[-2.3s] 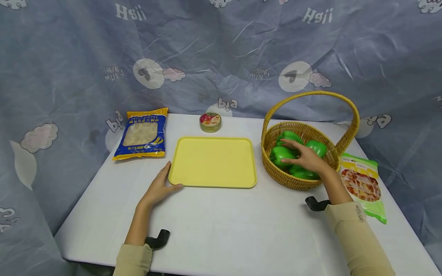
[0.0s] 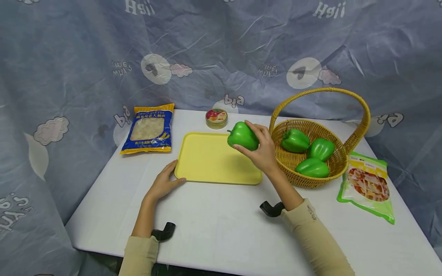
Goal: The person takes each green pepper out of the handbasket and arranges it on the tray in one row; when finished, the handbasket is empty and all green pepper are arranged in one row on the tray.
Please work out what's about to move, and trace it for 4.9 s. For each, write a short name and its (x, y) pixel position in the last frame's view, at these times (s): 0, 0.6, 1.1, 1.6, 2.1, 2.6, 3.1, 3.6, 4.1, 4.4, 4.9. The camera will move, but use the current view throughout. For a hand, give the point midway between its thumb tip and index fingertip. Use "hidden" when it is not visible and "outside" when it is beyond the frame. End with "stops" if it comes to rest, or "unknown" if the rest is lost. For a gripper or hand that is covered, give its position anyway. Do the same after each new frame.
green bell pepper: (243, 136) (233, 142) (221, 144) (199, 143) (188, 143) stops
right hand: (245, 134) (235, 138) (228, 140) (206, 142) (197, 143) (200, 144) (213, 152) (276, 141) (308, 125) (304, 128) (299, 134)

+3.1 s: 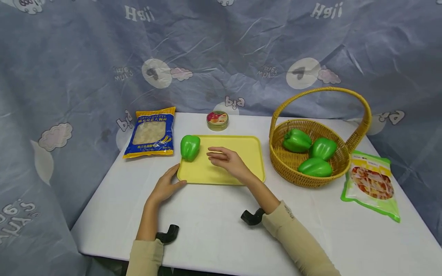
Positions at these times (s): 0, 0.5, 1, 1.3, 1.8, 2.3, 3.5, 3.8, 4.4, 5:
green bell pepper: (298, 140) (298, 140) (298, 140) (298, 140) (295, 141) (295, 143) (257, 130) (239, 135) (233, 146) (219, 147)
right hand: (215, 154) (277, 141) (309, 124) (305, 128) (300, 134) (300, 138) (264, 127) (245, 130) (239, 140) (225, 144)

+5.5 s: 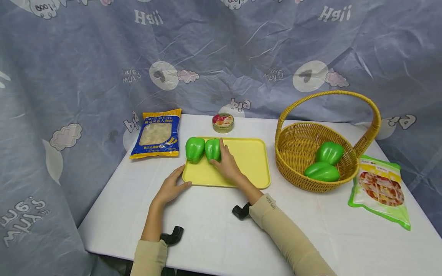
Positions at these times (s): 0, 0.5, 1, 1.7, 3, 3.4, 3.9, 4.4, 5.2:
green bell pepper: (330, 153) (330, 153) (330, 153) (330, 153) (321, 151) (317, 149) (319, 142) (282, 142) (242, 142)
right hand: (221, 149) (223, 149) (242, 149) (327, 133) (325, 144) (322, 142) (326, 138) (290, 142) (246, 136)

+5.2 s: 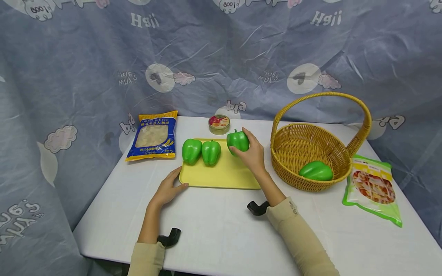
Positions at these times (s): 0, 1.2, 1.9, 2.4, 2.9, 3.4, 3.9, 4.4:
green bell pepper: (238, 143) (229, 152) stops
right hand: (242, 137) (235, 148) (240, 149) (267, 166) (319, 157) (321, 162) stops

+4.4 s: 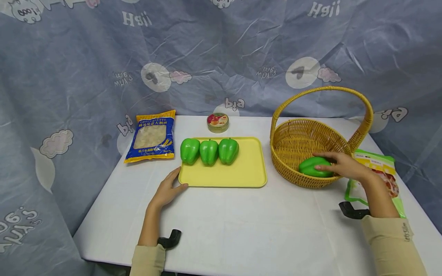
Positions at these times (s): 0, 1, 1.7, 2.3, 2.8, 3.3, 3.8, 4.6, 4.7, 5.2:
green bell pepper: (316, 167) (315, 167) (319, 159) (309, 153) (271, 158) (251, 164) (252, 166) (252, 167) (252, 166) (248, 159)
right hand: (320, 160) (321, 161) (328, 151) (318, 148) (278, 156) (257, 160) (257, 159) (258, 164) (258, 163) (256, 157)

